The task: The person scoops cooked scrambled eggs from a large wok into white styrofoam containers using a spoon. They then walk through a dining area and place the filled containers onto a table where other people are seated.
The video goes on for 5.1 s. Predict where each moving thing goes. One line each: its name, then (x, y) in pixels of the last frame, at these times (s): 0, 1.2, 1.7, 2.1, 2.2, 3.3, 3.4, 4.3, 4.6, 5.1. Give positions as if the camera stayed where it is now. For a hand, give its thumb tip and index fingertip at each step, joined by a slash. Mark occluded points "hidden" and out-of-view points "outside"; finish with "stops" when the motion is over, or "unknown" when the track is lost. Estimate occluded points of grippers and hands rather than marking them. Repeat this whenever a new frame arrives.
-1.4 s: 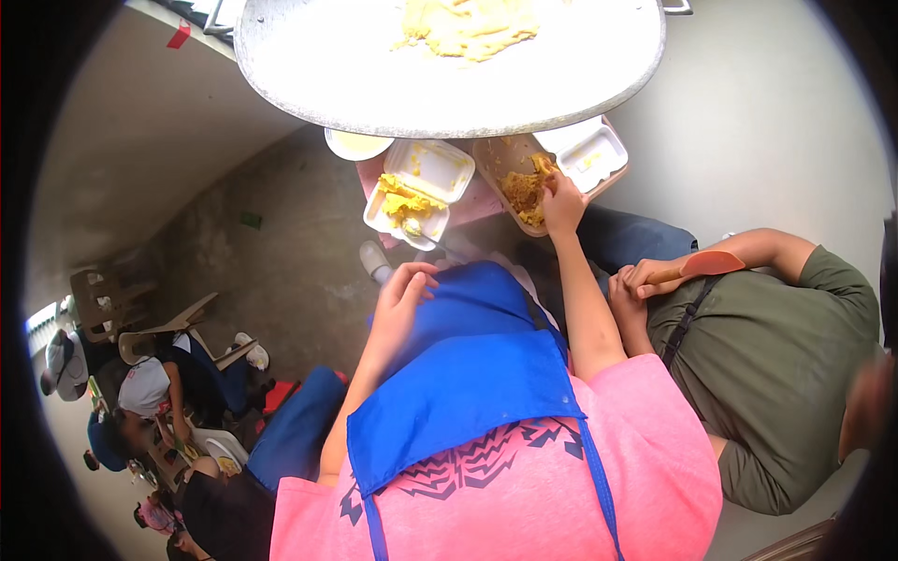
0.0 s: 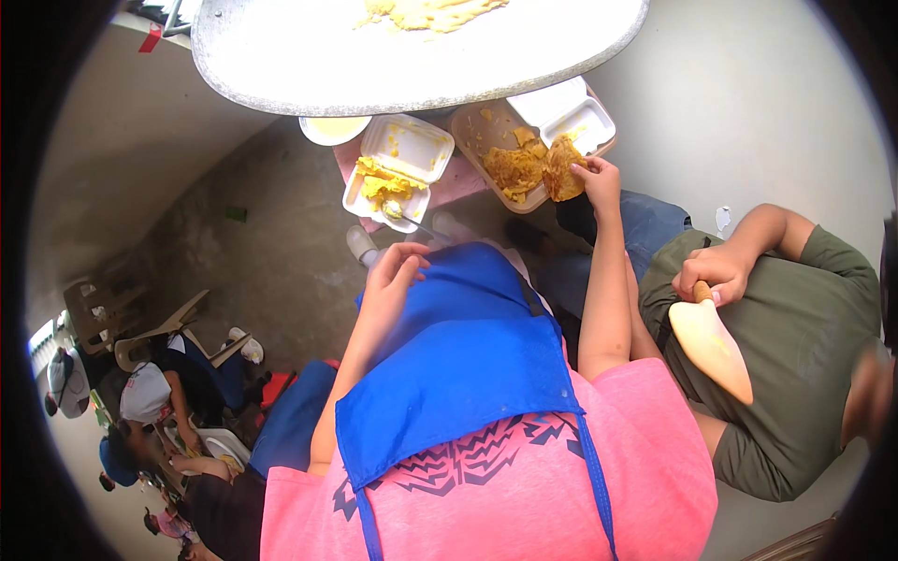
browned yellow pancake: (563, 168) (558, 160) (555, 157) (545, 141) (537, 144) (493, 138) stops
left hand: (415, 257)/(426, 250) (405, 237)/(416, 228) (398, 253)/(409, 245) (392, 251)/(402, 242) (391, 250)/(402, 240) (387, 245)/(398, 237) (393, 241)/(404, 233) (398, 258)/(408, 249) stops
right hand: (573, 165)/(575, 161) (566, 156)/(570, 151) (567, 154)/(570, 150) (558, 134)/(560, 130) (548, 128)/(552, 125) (544, 188)/(537, 176) (533, 191)/(524, 177) (543, 154)/(543, 155) (546, 152)/(546, 152) (560, 161)/(557, 162)

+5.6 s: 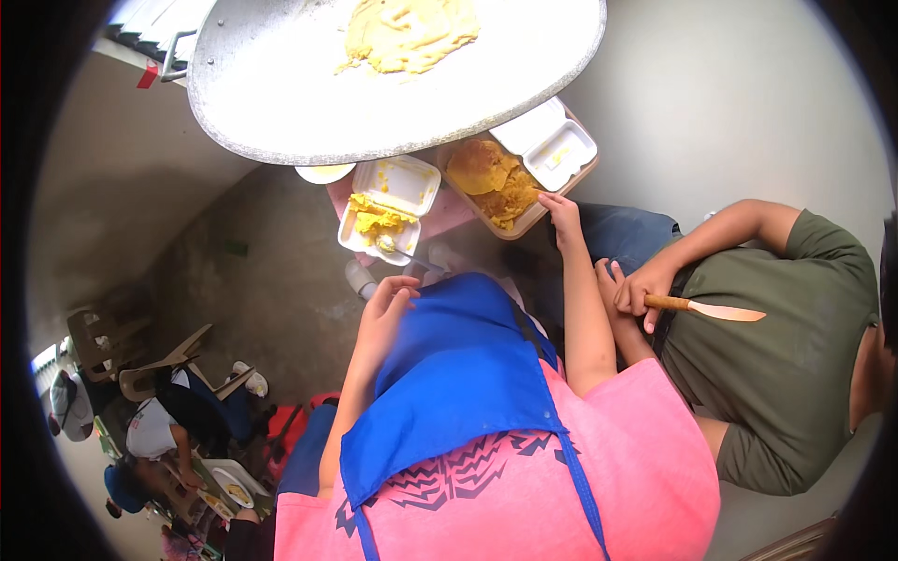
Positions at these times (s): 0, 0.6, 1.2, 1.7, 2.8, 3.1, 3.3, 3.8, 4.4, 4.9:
left hand: (406, 290)/(417, 282) (396, 308)/(405, 300) (391, 306)/(399, 298) (401, 285)/(410, 276) (382, 289)/(391, 279) (360, 286)/(370, 277) (339, 291)/(351, 282) (293, 299)/(305, 291) (317, 290)/(329, 283) (368, 304)/(374, 298)
right hand: (539, 196)/(538, 194) (513, 172)/(524, 172) (522, 163)/(528, 164) (526, 184)/(526, 189) (511, 220)/(517, 216) (510, 234)/(516, 231) (490, 247)/(497, 246) (437, 283)/(444, 281) (559, 204)/(560, 206) (582, 165)/(585, 167)

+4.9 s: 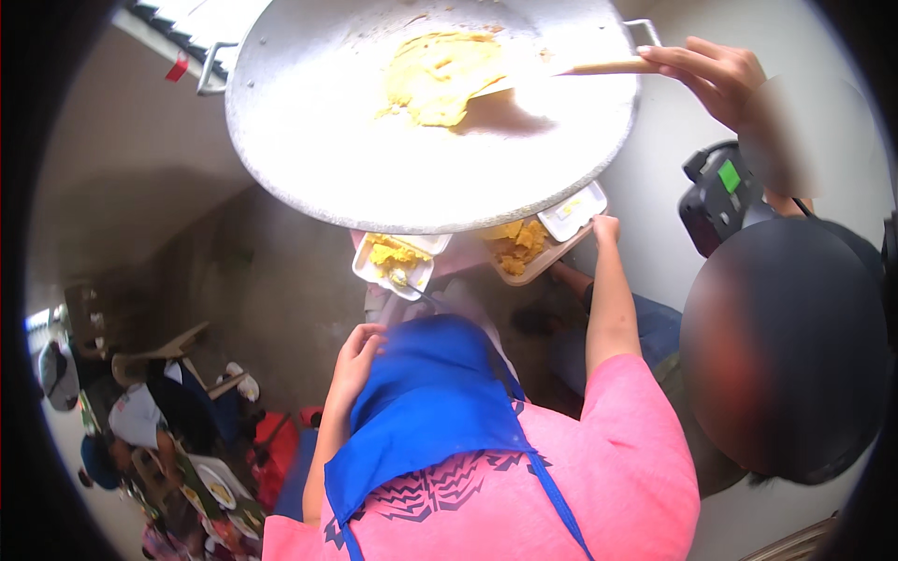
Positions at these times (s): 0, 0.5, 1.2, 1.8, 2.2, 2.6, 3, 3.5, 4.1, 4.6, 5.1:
yellow-stained styrofoam container half: (572, 210) (572, 210) (553, 302) (560, 366) (562, 372) (564, 366) (562, 366) (563, 362) (557, 372) (562, 357) (553, 357)
clean white styrofoam container half: hidden hidden (488, 299) (496, 352) (494, 358) (493, 356) (486, 356) (481, 358) (475, 366) (473, 362) (462, 361)
left hand: (379, 336)/(385, 330) (391, 339)/(397, 332) (539, 257)/(554, 244) (549, 306)/(545, 302) (550, 318)/(543, 311) (551, 310)/(542, 300) (544, 318)/(529, 305) (536, 315)/(523, 304) (528, 316)/(516, 302) (523, 322)/(519, 303) (507, 323)/(500, 301)
right hand: (592, 217)/(595, 218) (601, 206)/(603, 208) (600, 297)/(606, 303) (564, 319)/(566, 309) (561, 327)/(564, 320) (562, 323)/(565, 308) (546, 334)/(550, 312) (561, 347)/(557, 309) (566, 345)/(561, 327) (544, 344)/(545, 301) (527, 345)/(533, 323)

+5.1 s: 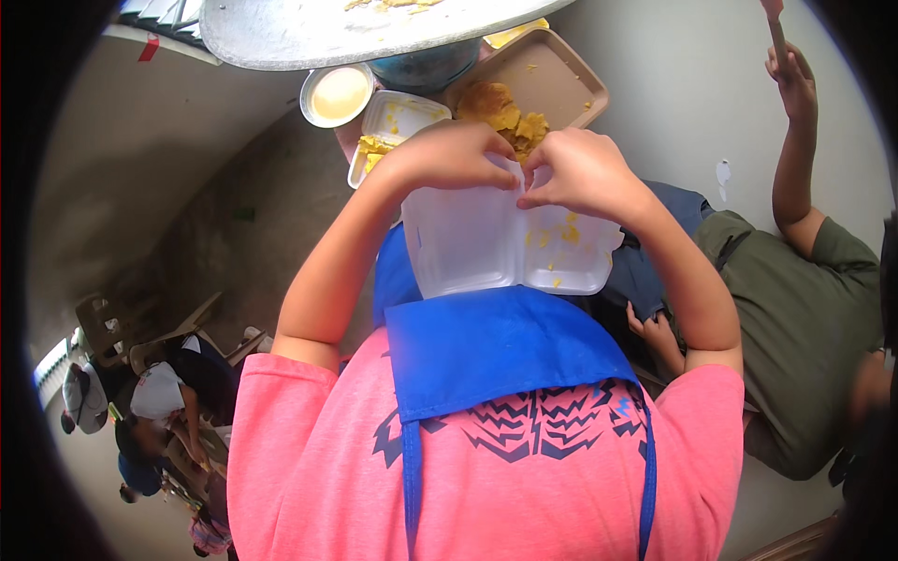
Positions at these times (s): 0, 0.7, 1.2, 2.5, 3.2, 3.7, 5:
yellow-stained styrofoam container half: (568, 236) (563, 240) (541, 198) (534, 242) (558, 107) (585, 210) (508, 254)
clean white styrofoam container half: (463, 231) (461, 235) (442, 231) (439, 242) (499, 193) (648, 265) (602, 300)
left hand: (508, 183)/(500, 169) (501, 184)/(499, 168) (482, 175)/(485, 164) (484, 207)/(486, 187) (509, 152)/(492, 138) (555, 273)/(573, 250) (574, 216)/(562, 206)
right hand: (534, 206)/(537, 184) (536, 219)/(532, 204) (579, 173)/(558, 152) (545, 286)/(528, 216) (630, 189)/(595, 159) (642, 196)/(639, 194) (581, 246)/(595, 216)

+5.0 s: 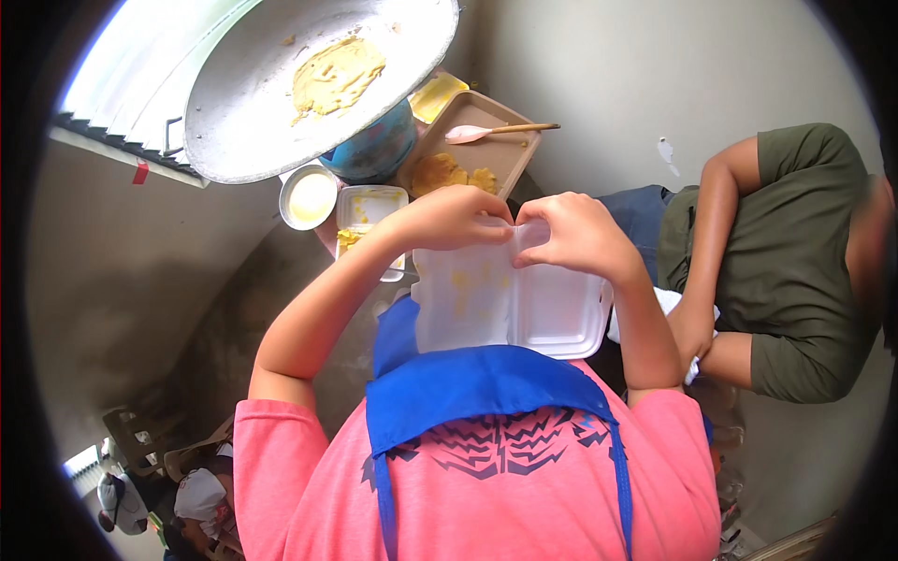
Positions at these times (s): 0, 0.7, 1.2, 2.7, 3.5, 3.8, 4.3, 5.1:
yellow-stained styrofoam container half: (464, 288) (454, 297) (450, 296) (428, 283) (461, 256) (478, 257) (432, 281) (405, 309)
clean white styrofoam container half: (563, 300) (541, 302) (531, 301) (525, 250) (620, 218) (662, 198) (529, 182) (503, 125)
left hand: (507, 236)/(500, 233) (491, 243)/(489, 239) (490, 262)/(482, 253) (461, 242)/(463, 243) (427, 224)/(434, 229) (445, 222)/(451, 227) (390, 263)/(398, 265) (360, 312)/(371, 310)
right hand: (524, 259)/(530, 230) (507, 268)/(515, 244) (513, 280)/(510, 249) (559, 293)/(546, 251) (631, 234)/(629, 229) (661, 221)/(649, 217) (551, 186)/(548, 189) (498, 145)/(493, 151)

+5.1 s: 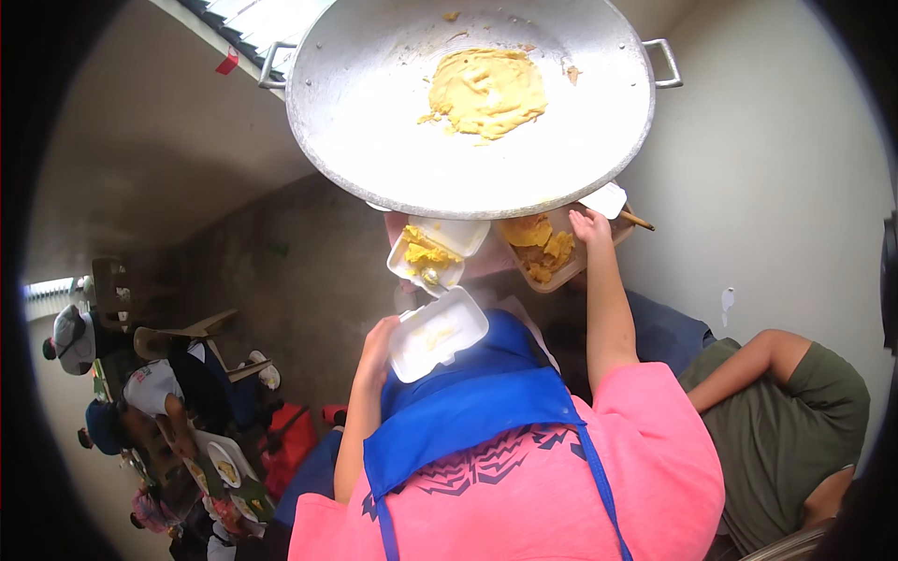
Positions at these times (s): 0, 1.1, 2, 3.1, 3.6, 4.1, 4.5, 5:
yellow-stained styrofoam container half: (438, 335) (337, 274) (329, 286) (336, 285) (334, 284) (443, 298) (464, 331) (338, 281)
metal spoon: hidden (454, 288) (438, 279) (434, 274) (441, 277) (432, 279) (423, 280) (410, 283)
left hand: (395, 320)/(406, 320) (302, 257)/(310, 256) (295, 273)/(303, 271) (301, 272)/(308, 270) (299, 269)/(307, 268) (426, 255)/(441, 230) (443, 282)/(454, 273) (307, 280)/(310, 275)
right hand: (587, 210)/(578, 210) (471, 306)/(478, 297) (444, 306)/(444, 290) (438, 291)/(441, 284) (441, 287)/(439, 287) (435, 296)/(434, 290) (435, 297)/(432, 292) (418, 309)/(415, 308)

